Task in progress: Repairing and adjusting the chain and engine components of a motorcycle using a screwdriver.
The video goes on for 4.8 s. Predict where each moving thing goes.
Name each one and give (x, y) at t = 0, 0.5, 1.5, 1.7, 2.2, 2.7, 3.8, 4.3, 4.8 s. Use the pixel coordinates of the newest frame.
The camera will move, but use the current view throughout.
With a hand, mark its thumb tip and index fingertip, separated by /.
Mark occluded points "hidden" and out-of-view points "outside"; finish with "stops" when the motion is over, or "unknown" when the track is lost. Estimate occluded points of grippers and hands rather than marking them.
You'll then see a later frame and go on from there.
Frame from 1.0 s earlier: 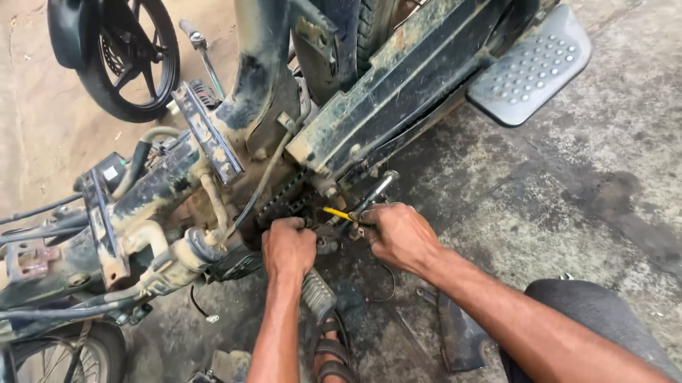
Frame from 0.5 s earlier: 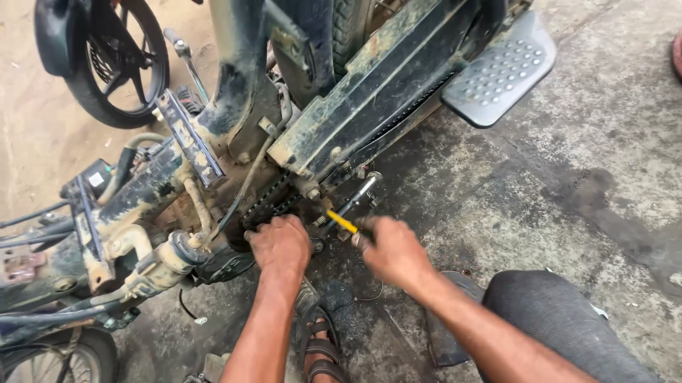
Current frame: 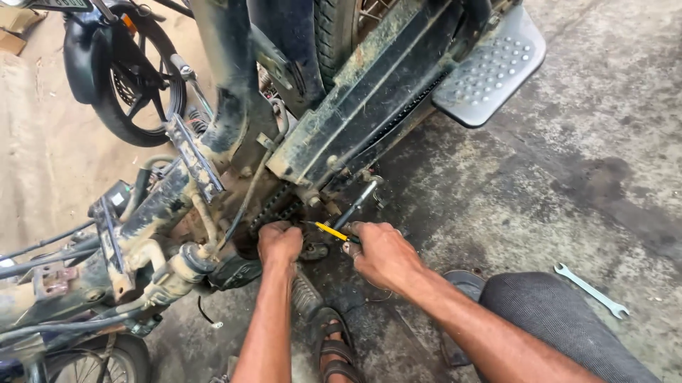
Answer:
yellow screwdriver with dark handle: (343, 237) (349, 234) (320, 249) (320, 250) (324, 244) (321, 247) (320, 247) (317, 242) (320, 238)
left hand: (293, 233)/(294, 225) (290, 219)/(279, 233) (273, 236)/(287, 239) (279, 232)/(288, 242) (280, 232)/(287, 243) (282, 227)/(291, 239) (282, 226)/(291, 239) (284, 228)/(288, 228) (287, 229)/(293, 234)
right hand: (348, 248)/(350, 230) (354, 243)/(357, 233) (326, 257)/(329, 246) (332, 264)/(330, 256) (331, 257)/(334, 253) (336, 261)/(328, 248) (328, 265)/(328, 255) (341, 267)/(332, 249) (347, 266)/(329, 238)

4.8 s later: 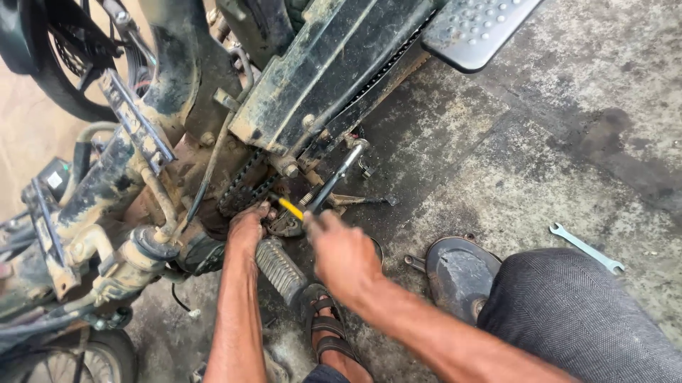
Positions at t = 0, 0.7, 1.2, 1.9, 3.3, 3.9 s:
right hand: (334, 246)/(312, 216) (310, 211)/(308, 215) (327, 245)/(318, 237) (320, 223)/(317, 216) (317, 230)/(308, 216) (323, 265)/(300, 221)

